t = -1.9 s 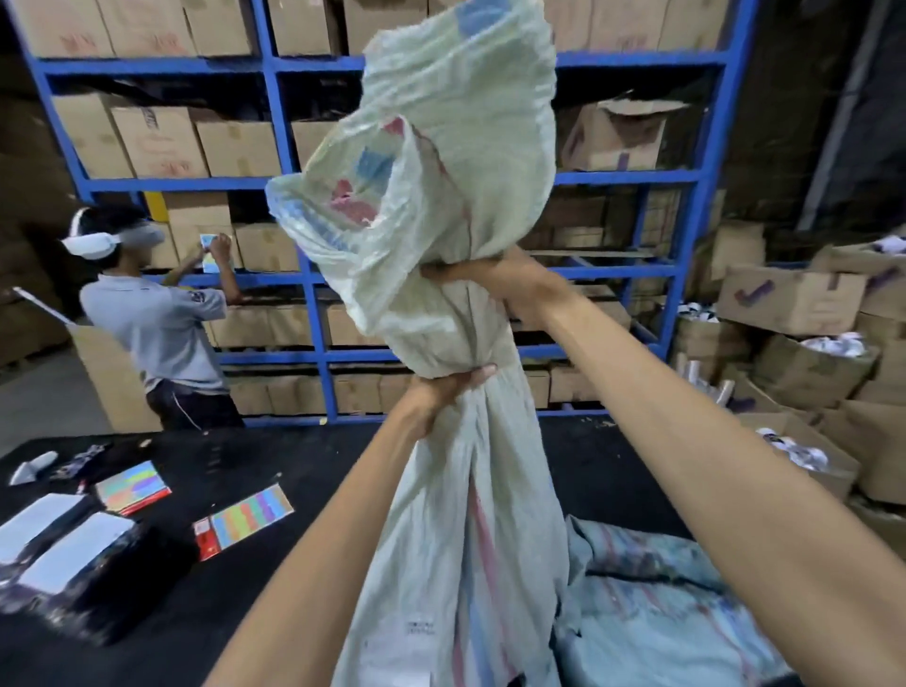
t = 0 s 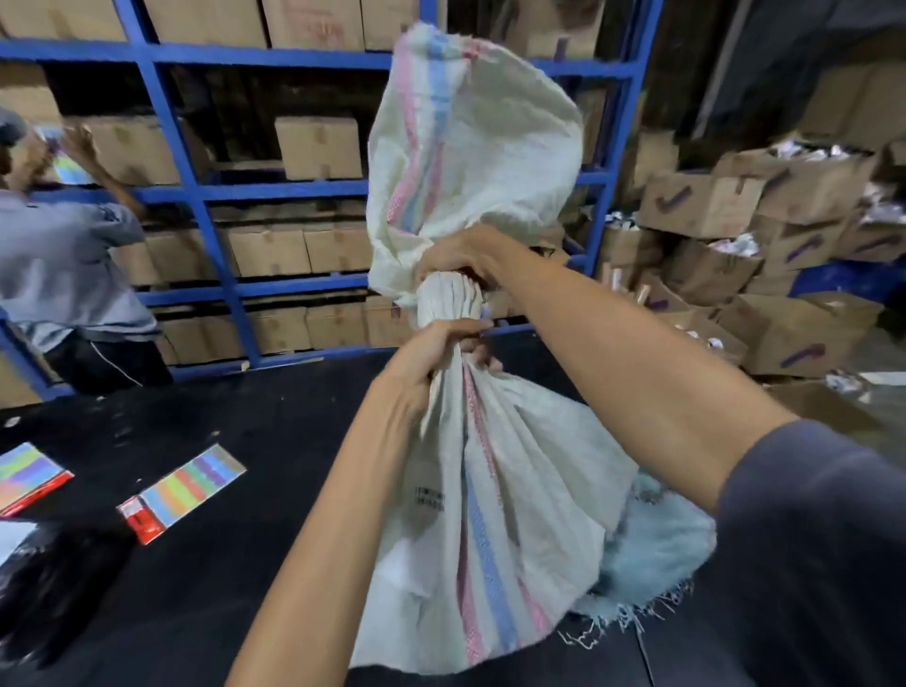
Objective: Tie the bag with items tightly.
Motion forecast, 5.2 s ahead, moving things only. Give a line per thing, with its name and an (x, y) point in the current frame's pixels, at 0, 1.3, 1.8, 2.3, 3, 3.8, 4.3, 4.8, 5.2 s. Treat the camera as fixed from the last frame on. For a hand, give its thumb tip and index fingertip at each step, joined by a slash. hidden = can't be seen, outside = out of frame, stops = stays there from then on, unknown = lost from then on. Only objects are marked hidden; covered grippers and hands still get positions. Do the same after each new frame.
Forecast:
pale woven sack with stripes and label: (474, 439) (609, 531) (603, 537) (590, 547) (574, 540) (556, 497) (544, 502) (522, 507) (498, 529)
thin grey tie string: hidden (790, 617) (765, 621) (785, 531) (596, 472) (549, 456) (544, 449) (549, 462) (509, 478)
left hand: (487, 332)/(478, 336) (649, 455)/(638, 456) (631, 473)/(608, 465) (604, 487)/(594, 483) (581, 467)/(548, 443) (562, 447)/(542, 414) (556, 443)/(531, 414) (519, 420)/(480, 459) (507, 432)/(465, 457)
right hand: (420, 281)/(435, 281) (815, 623)/(806, 617) (802, 632)/(799, 624) (781, 529)/(776, 530) (603, 475)/(607, 488) (548, 460)/(558, 464) (534, 449)/(528, 449) (570, 467)/(564, 469) (502, 503)/(499, 496)

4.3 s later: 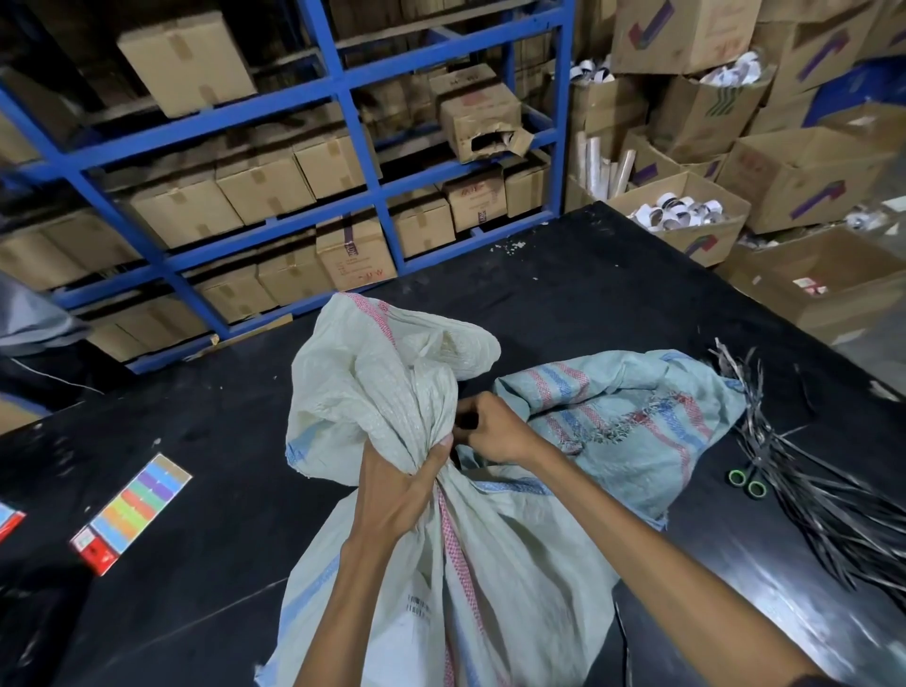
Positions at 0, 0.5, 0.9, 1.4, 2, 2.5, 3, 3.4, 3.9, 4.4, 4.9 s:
pale woven sack with stripes and label: (442, 517) (415, 530) (385, 566) (368, 588) (394, 598) (401, 590) (422, 605) (429, 610) (432, 625) (434, 635) (438, 640)
thin grey tie string: (459, 429) (456, 454) (400, 491) (380, 501) (421, 509) (407, 496) (432, 523) (447, 524) (449, 550) (452, 564) (456, 569)
left hand: (451, 439)/(423, 401) (405, 416)/(363, 473) (391, 434)/(349, 472) (334, 512)/(322, 545) (407, 498)/(389, 521) (395, 460)/(399, 490) (408, 520)/(433, 518) (428, 519)/(446, 500) (432, 536)/(442, 539) (437, 543)/(453, 545) (446, 526)/(459, 545)
right hand: (446, 432)/(440, 433) (482, 455)/(473, 461) (395, 523)/(385, 519) (383, 520)/(383, 502) (393, 524)/(378, 521) (400, 503)/(385, 502) (441, 530)/(431, 533) (452, 538)/(443, 545) (464, 552)/(469, 557) (462, 547)/(481, 567) (473, 566)/(484, 571)

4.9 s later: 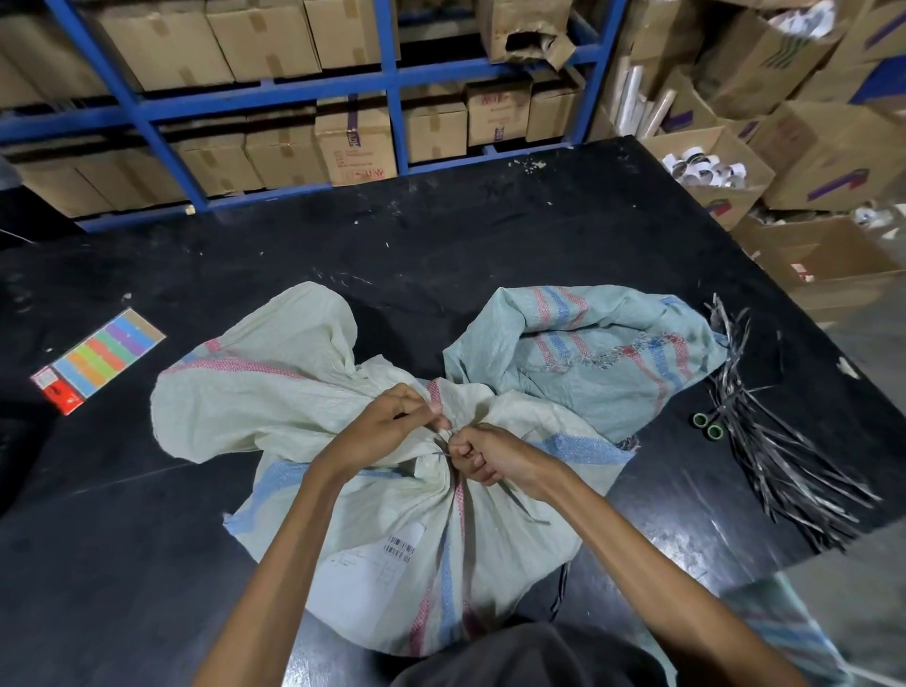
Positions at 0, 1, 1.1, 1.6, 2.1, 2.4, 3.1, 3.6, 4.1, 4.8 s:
pale woven sack with stripes and label: (425, 496) (411, 476) (409, 475) (411, 461) stops
thin grey tie string: (443, 445) (413, 419) (412, 416) (412, 392) (412, 393) (413, 393) (426, 392) (446, 396) stops
left hand: (440, 406)/(450, 425) (368, 397)/(374, 393) (364, 392)/(372, 390) (377, 359)/(380, 365) (388, 369)/(391, 371) (388, 367)/(391, 372) (421, 362)/(425, 374) (439, 396)/(442, 388) (439, 397)/(441, 395) (439, 383)/(453, 382)
right hand: (459, 446)/(471, 449) (446, 454)/(434, 459) (447, 447)/(435, 451) (432, 356)/(422, 356) (423, 370)/(417, 358) (421, 371)/(433, 357) (419, 400)/(415, 394) (453, 373)/(441, 374) (452, 399)/(451, 392) (461, 382)/(461, 389)

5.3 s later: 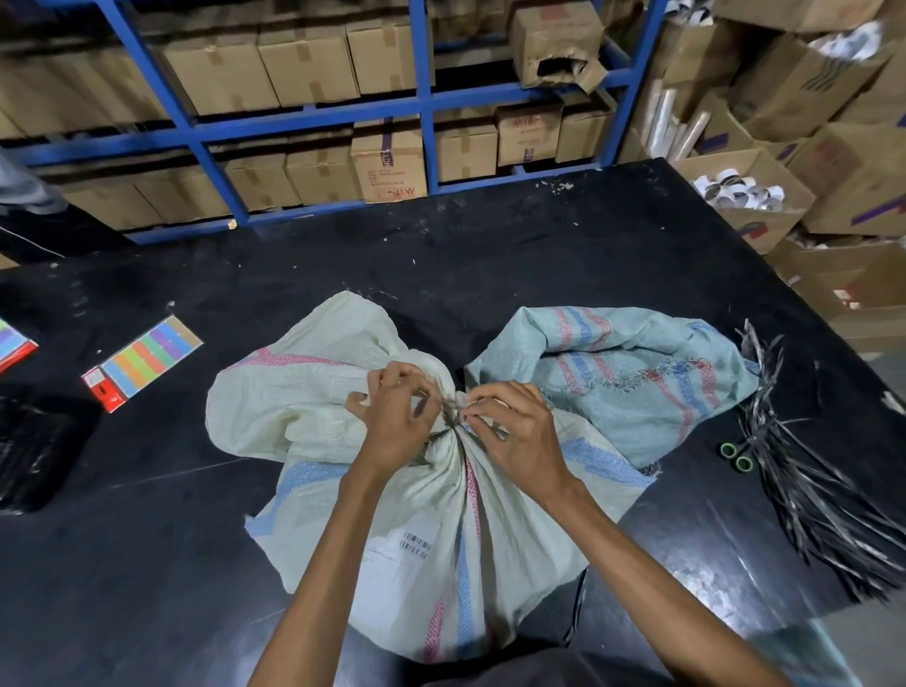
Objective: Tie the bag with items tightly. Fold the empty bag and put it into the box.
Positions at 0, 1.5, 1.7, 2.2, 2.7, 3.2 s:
pale woven sack with stripes and label: (436, 482) (355, 459) (300, 458) (305, 494) (304, 443) (304, 443)
blue-green frayed woven sack: (617, 375) (617, 375) (617, 375) (617, 375) (606, 383) (600, 390)
thin grey tie string: (454, 411) (333, 409) stops
left hand: (439, 397)/(440, 406) (284, 395)/(298, 401) (233, 398)/(258, 405) (254, 431)/(256, 437) (505, 347)/(481, 339) (531, 369)/(480, 355)
right hand: (470, 412)/(469, 408) (434, 338)/(426, 347) (369, 331)/(368, 338) (387, 398)/(387, 403) (638, 330)/(640, 319) (691, 350)/(734, 349)

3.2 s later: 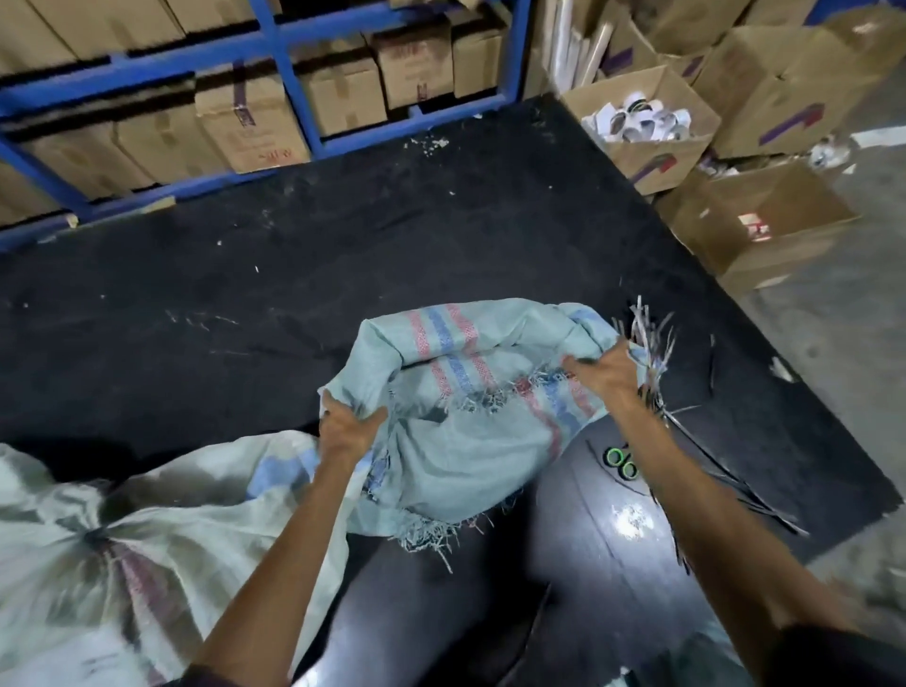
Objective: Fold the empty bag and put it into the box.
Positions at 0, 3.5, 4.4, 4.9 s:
blue-green frayed woven sack: (481, 404) (67, 265) (170, 281) (230, 265)
left hand: (385, 408)/(327, 396) outside/(3, 326) (104, 361)/(183, 388) outside
right hand: (564, 358)/(614, 346) (38, 341)/(37, 337) (96, 279)/(198, 256) (270, 247)/(301, 267)

